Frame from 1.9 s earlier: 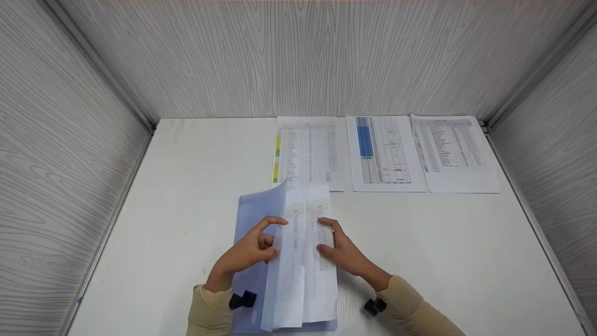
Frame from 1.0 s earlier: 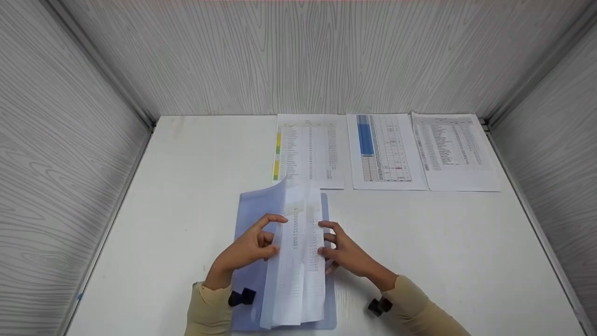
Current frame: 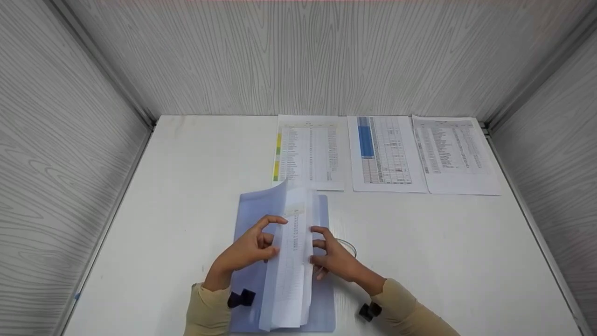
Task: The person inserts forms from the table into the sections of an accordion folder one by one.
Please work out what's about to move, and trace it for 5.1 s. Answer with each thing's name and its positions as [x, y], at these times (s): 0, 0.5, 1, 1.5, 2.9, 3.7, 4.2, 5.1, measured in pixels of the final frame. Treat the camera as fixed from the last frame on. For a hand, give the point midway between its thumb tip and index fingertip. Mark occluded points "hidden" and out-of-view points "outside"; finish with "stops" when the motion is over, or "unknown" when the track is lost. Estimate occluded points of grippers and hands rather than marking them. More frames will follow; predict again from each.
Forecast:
table form with blue band: [386, 153] [386, 153] [386, 153] [386, 153] [386, 153] [388, 158] [388, 173] [385, 192]
right hand: [305, 238] [303, 238] [311, 231] [340, 194] [370, 190] [372, 199] [374, 215] [382, 225]

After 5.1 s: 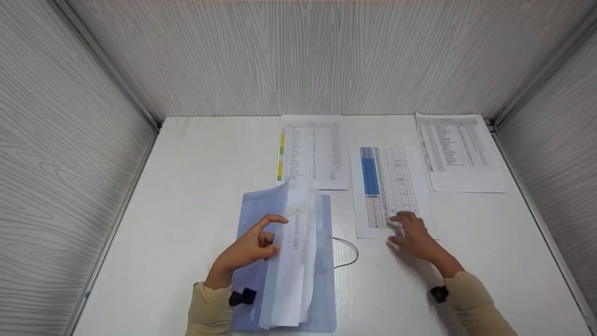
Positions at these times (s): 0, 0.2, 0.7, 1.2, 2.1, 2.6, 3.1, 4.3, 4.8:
table form with blue band: [389, 190] [390, 191] [390, 191] [391, 191] [394, 204] [396, 208] [402, 208] [422, 201] [399, 197]
right hand: [386, 224] [392, 211] [405, 195] [407, 195] [411, 209] [415, 211] [424, 209] [448, 202] [429, 198]

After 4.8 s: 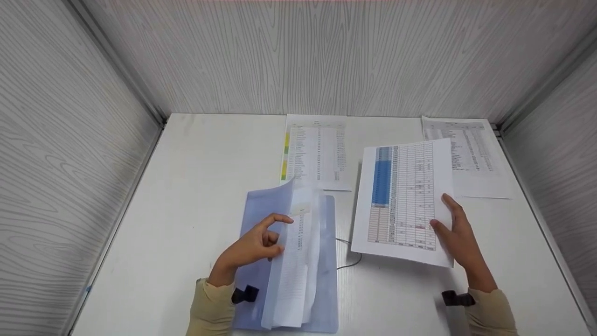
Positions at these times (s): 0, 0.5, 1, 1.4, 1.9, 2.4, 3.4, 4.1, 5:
table form with blue band: [404, 201] [382, 192] [363, 190] [359, 202] [354, 227] [354, 251] [349, 248] [329, 251] [326, 250]
right hand: [434, 202] [408, 195] [388, 193] [384, 205] [377, 227] [375, 249] [371, 243] [350, 246] [357, 233]

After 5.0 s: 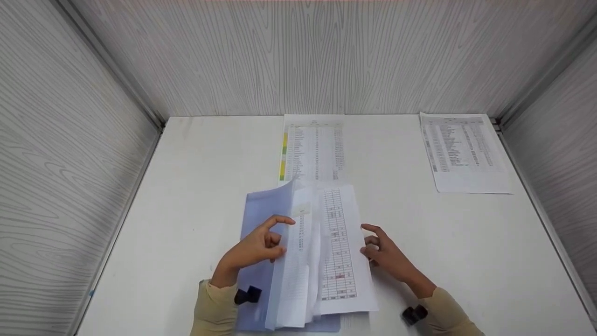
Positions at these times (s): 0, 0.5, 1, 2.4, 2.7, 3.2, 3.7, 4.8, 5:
table form with blue band: [326, 249] [323, 249] [313, 247] [301, 255] [300, 255] hidden hidden hidden hidden
right hand: [356, 232] [354, 232] [347, 232] [327, 241] [325, 241] [339, 232] [375, 209] [420, 192] [426, 192]

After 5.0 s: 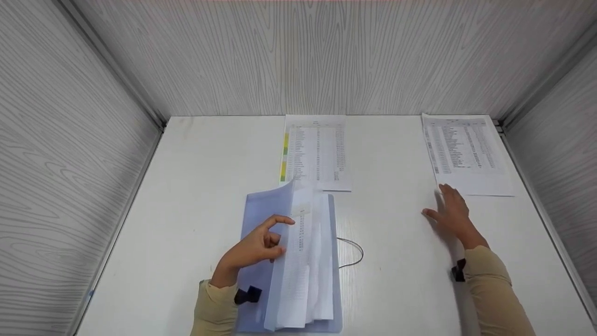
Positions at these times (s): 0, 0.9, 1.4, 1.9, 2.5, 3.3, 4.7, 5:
white form with gray table: [467, 154] [468, 154] [463, 160] [458, 170] [449, 186] [446, 192] [444, 192] [442, 195]
right hand: [427, 193] [435, 194] [434, 198] [430, 212] [422, 236] [434, 213] [458, 201] [458, 203]

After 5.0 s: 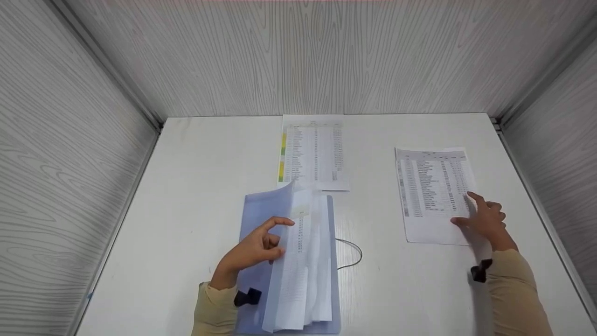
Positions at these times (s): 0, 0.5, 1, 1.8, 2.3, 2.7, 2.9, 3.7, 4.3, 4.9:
white form with gray table: [440, 194] [442, 198] [446, 203] [440, 212] [418, 213] [406, 212] [398, 210] [373, 209] [375, 208] [376, 202]
right hand: [456, 202] [462, 204] [468, 205] [472, 213] [452, 214] [439, 212] [431, 212] [404, 213] stops

